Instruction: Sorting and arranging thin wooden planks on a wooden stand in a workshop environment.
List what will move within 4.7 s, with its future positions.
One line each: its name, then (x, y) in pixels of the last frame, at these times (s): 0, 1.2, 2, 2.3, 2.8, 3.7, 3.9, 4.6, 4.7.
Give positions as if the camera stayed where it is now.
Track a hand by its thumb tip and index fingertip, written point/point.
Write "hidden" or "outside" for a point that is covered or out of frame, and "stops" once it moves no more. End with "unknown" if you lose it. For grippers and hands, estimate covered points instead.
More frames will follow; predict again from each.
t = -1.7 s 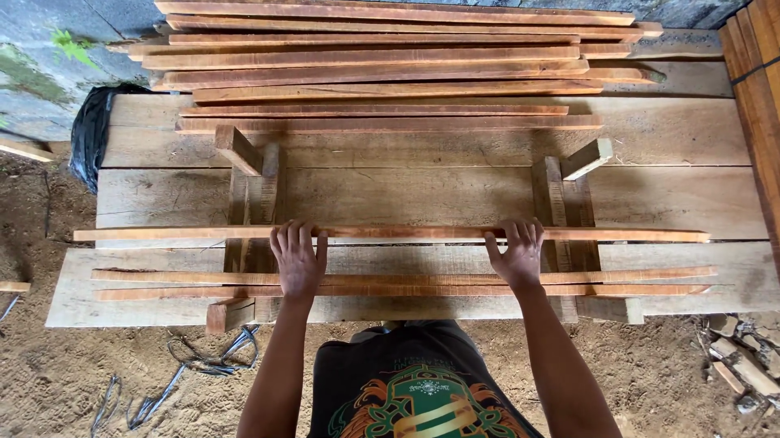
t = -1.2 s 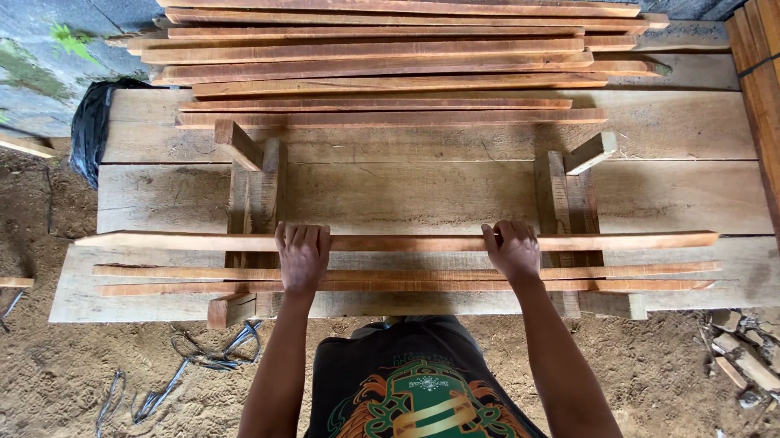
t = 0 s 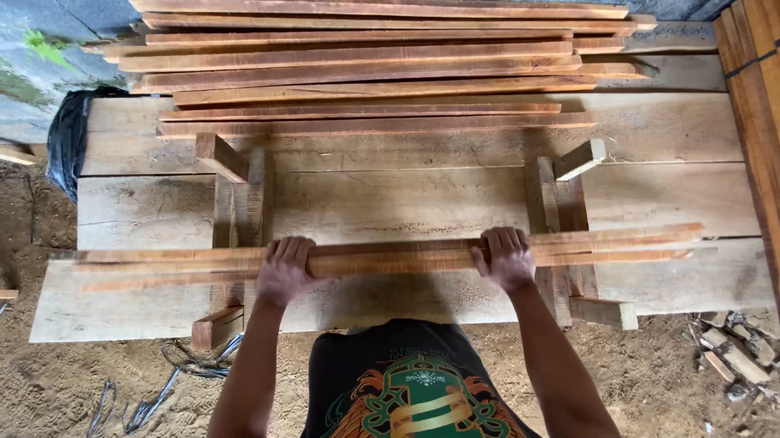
long thin wooden plank: (388, 248) (390, 183) stops
thin wooden plank with cracked end: (388, 257) (392, 194) stops
thin wooden plank with pointed tip: (388, 266) (395, 204) stops
thin orange wooden plank: (347, 56) (347, 56) (354, 54) (357, 64) (352, 98) (375, 224) (379, 221) (378, 234) (378, 237)
left hand: (340, 274)/(314, 246) (324, 149)/(315, 152) (310, 68)/(300, 41) (305, 80)/(299, 57) (304, 107)/(283, 87) (333, 230)/(318, 215) (324, 223)/(316, 218) (312, 243)/(313, 230) (312, 246)/(315, 236)
right hand: (472, 250)/(485, 240) (471, 143)/(476, 147) (452, 54)/(465, 27) (460, 66)/(472, 44) (498, 104)/(508, 79) (462, 233)/(481, 221) (471, 228)/(481, 221) (478, 240)/(477, 227) (478, 240)/(478, 228)

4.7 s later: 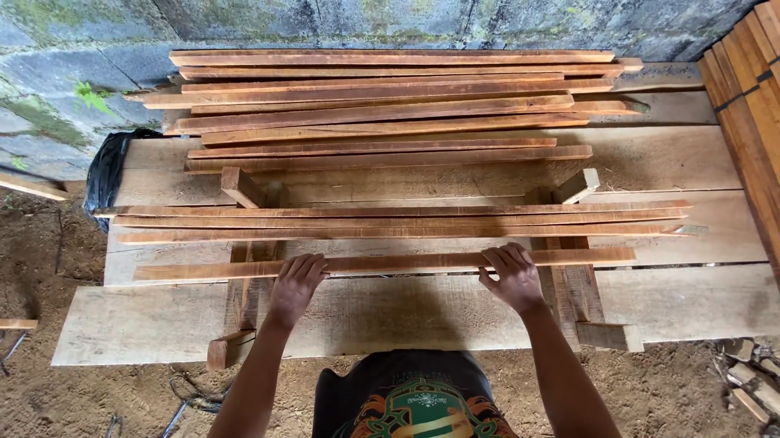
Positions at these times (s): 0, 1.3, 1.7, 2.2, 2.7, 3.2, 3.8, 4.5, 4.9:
thin orange wooden plank: (386, 263) (384, 237) stops
left hand: (323, 272)/(326, 262) (359, 250)/(348, 205) (362, 248)/(347, 202) (354, 228)/(343, 200) (325, 197)/(321, 205) (326, 197)/(321, 202) (327, 198)/(323, 203) (313, 161)/(309, 162) (325, 116)/(314, 97)
right hand: (483, 265)/(483, 253) (475, 250)/(478, 200) (473, 246)/(474, 196) (478, 223)/(490, 194) (491, 199)/(502, 205) (498, 197)/(504, 201) (500, 195)/(507, 200) (482, 151)/(486, 154) (455, 103)/(463, 79)

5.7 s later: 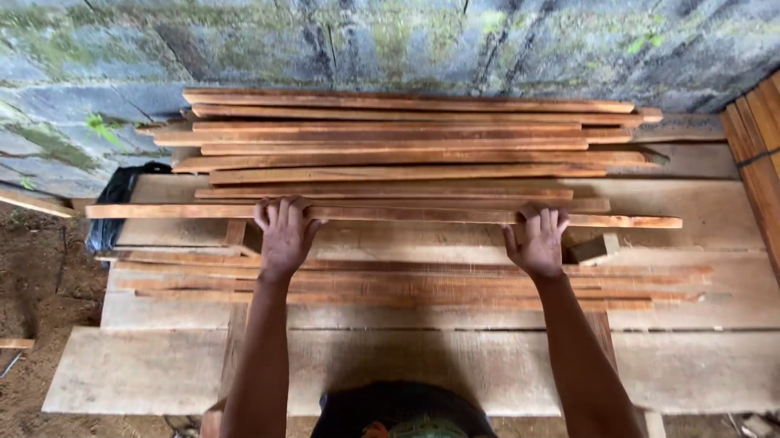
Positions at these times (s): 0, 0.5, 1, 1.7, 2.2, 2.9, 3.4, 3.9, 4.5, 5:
thin reddish-brown wooden plank: (384, 214) (399, 328) (398, 324) (397, 307) stops
thin brown wooden plank: (405, 204) (405, 204) (405, 204) (405, 204) (405, 204) (405, 204) (405, 204) (401, 217) (371, 250) (395, 327)
left hand: (323, 222)/(306, 203) (341, 339)/(325, 324) (325, 333)/(322, 318) (334, 298)/(329, 289) (365, 298)/(354, 256) (358, 262)/(349, 256) (329, 222)/(326, 198) (322, 223)/(318, 209) (311, 263)/(300, 248) (324, 339)/(320, 323)
right hand: (501, 226)/(520, 212) (489, 334)/(508, 322) (497, 333)/(509, 322) (483, 319)/(502, 298) (462, 314)/(468, 268) (467, 263)/(472, 257) (463, 221)/(468, 193) (465, 218)/(471, 213) (498, 240)/(506, 229) (491, 338)/(494, 331)

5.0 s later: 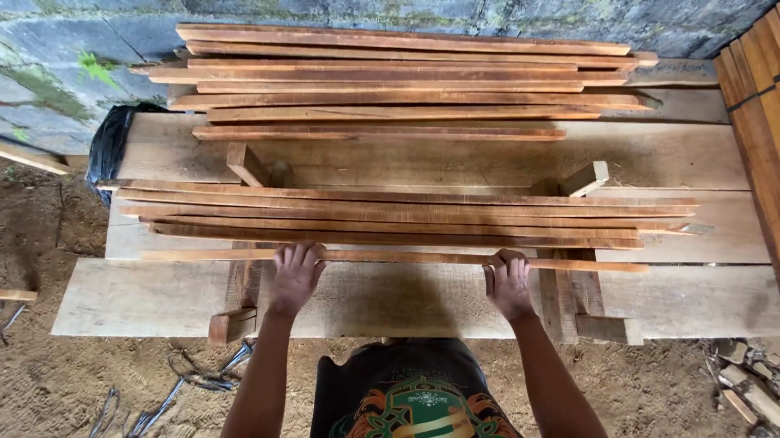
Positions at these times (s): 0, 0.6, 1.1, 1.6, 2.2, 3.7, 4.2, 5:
thin brown wooden plank: (394, 257) (402, 259) (397, 256) (399, 244) stops
shorter thin reddish wooden plank: (379, 131) (379, 131) (379, 131) (379, 131) (379, 131) (373, 133) (381, 127) (386, 209)
left hand: (326, 263)/(322, 247) (327, 263)/(319, 248) (331, 265)/(326, 246) (352, 222)/(337, 199) (363, 248)/(355, 205) (328, 146)/(321, 125) (323, 127)/(308, 114) (337, 212)/(326, 189)
right hand: (485, 267)/(489, 259) (484, 266)/(488, 256) (477, 267)/(489, 245) (466, 232)/(482, 206) (449, 245)/(466, 211) (456, 145)/(457, 125) (481, 136)/(485, 119) (482, 222)/(493, 206)

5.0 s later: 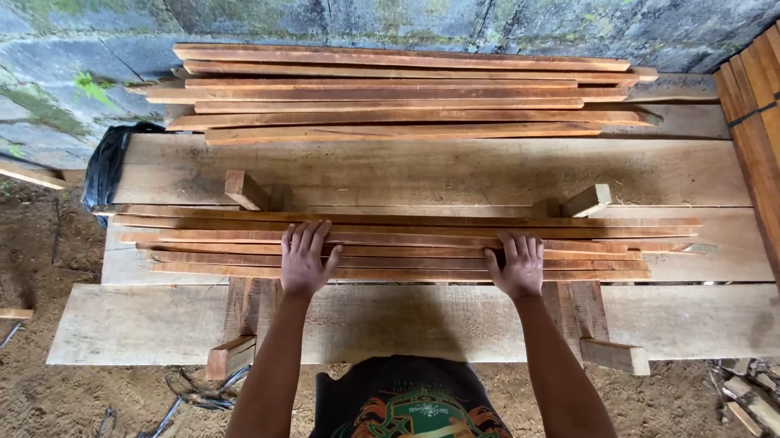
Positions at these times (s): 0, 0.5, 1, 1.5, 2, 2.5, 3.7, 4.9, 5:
shorter thin reddish wooden plank: (390, 240) (393, 255) (392, 269) (393, 302) (393, 284) stops
thin light orange wooden plank: (402, 131) (402, 131) (402, 131) (402, 131) (402, 131) (402, 131) (404, 133) (387, 246) (385, 265)
left hand: (340, 245)/(329, 222) (331, 264)/(323, 249) (324, 274)/(322, 259) (329, 309)/(319, 302) (326, 291)/(318, 285) (343, 293)/(330, 266) (348, 152)/(340, 126) (333, 256)/(306, 235) (333, 274)/(307, 255)
right hand: (487, 252)/(498, 235) (490, 266)/(500, 256) (493, 281)/(499, 269) (493, 309)/(501, 309) (489, 291)/(505, 279) (482, 277)/(501, 252) (459, 145)/(467, 120) (485, 252)/(500, 230) (481, 267)/(495, 247)

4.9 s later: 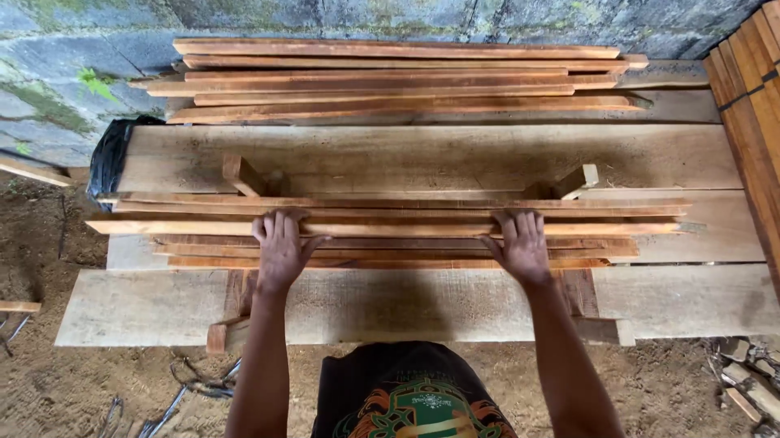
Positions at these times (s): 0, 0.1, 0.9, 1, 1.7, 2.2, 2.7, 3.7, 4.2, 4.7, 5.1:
shorter thin reddish wooden plank: (389, 263) (389, 263) (389, 263) (389, 263) (389, 263) (389, 263) (389, 263) (389, 263) (389, 263) (393, 263) (389, 280)
thin light orange wooden plank: (384, 229) (383, 248) (402, 302) (401, 302) (405, 281) (404, 276) (407, 278) (403, 291) (403, 317) stops
left hand: (333, 237)/(307, 218) (333, 256)/(308, 237) (329, 302)/(321, 291) (339, 305)/(324, 293) (337, 281)/(324, 277) (337, 278)/(325, 272) (337, 279)/(325, 273) (332, 290)/(321, 273) (329, 312)/(328, 300) (335, 277)/(325, 256) (334, 282)/(327, 272)
right hand: (479, 235)/(493, 213) (476, 250)/(490, 230) (471, 300)/(483, 287) (471, 299)/(482, 286) (482, 283)/(490, 257) (483, 280)/(478, 241) (485, 285)/(476, 226) (485, 288)/(495, 278) (495, 314)/(492, 301) (480, 280)/(499, 257) (483, 291)/(489, 281)

